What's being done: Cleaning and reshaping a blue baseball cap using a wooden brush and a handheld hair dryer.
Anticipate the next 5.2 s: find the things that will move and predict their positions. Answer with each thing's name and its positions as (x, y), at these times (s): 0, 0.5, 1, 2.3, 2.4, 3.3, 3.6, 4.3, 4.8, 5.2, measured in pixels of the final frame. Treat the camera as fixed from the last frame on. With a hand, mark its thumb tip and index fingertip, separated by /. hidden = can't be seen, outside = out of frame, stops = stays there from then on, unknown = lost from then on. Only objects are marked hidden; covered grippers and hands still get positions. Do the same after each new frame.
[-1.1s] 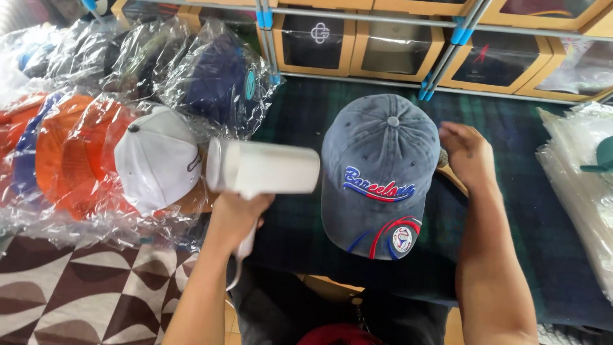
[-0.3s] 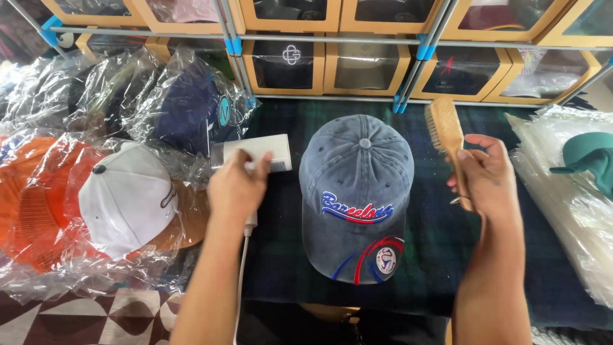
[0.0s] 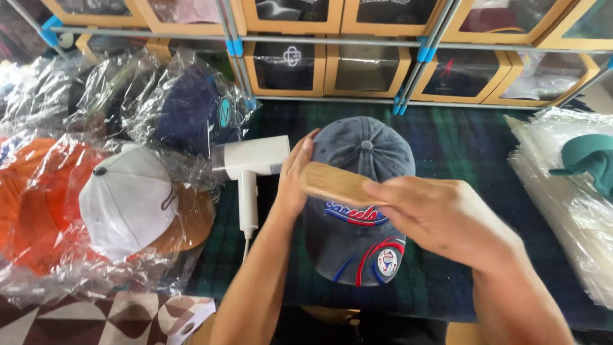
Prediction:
wooden brush: (345, 186) (356, 104) (376, 110) (420, 148) (419, 171) (428, 180) (477, 168) (381, 135) (396, 120) (324, 103)
left hand: (308, 143)/(320, 131) (359, 232)/(336, 195) (369, 277)/(380, 258) (309, 159)/(311, 140) (306, 157)/(311, 140) (305, 158)/(314, 146) (303, 170)/(298, 150) (357, 152)/(359, 118) (370, 114)/(360, 119) (312, 117)/(311, 116)
right hand: (394, 203)/(372, 178) (392, 122)/(377, 97) (399, 114)/(389, 111) (436, 171)/(431, 153) (433, 187)/(428, 174) (433, 206)/(429, 192) (474, 205)/(484, 179) (345, 201)/(344, 189) (348, 200)/(345, 188) (363, 197)/(362, 180)

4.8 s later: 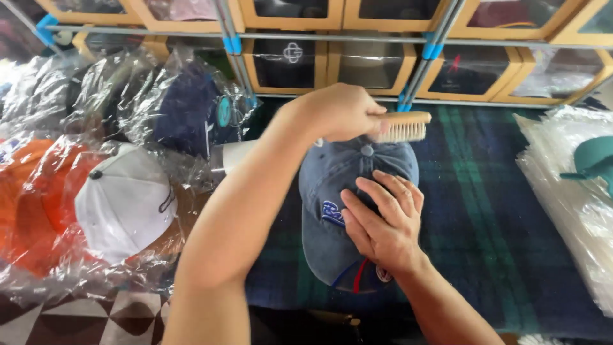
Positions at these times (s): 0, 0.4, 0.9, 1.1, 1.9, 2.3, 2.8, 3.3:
wooden brush: (395, 125) (320, 107) (315, 177) (283, 215) (303, 258) (452, 209) (470, 218) (319, 279)
left hand: (368, 118)/(359, 123) (309, 121)/(308, 120) (304, 212)/(290, 177) (284, 229)/(272, 204) (310, 260)/(312, 244) (310, 256)/(319, 247) (306, 255)/(321, 251) (308, 263)/(321, 260)
right hand: (344, 210)/(341, 197) (359, 206)/(359, 189) (387, 186)/(381, 164) (388, 187)/(381, 166) (342, 276)/(346, 252) (457, 249)/(462, 238) (471, 259)/(481, 255) (362, 297)/(363, 284)

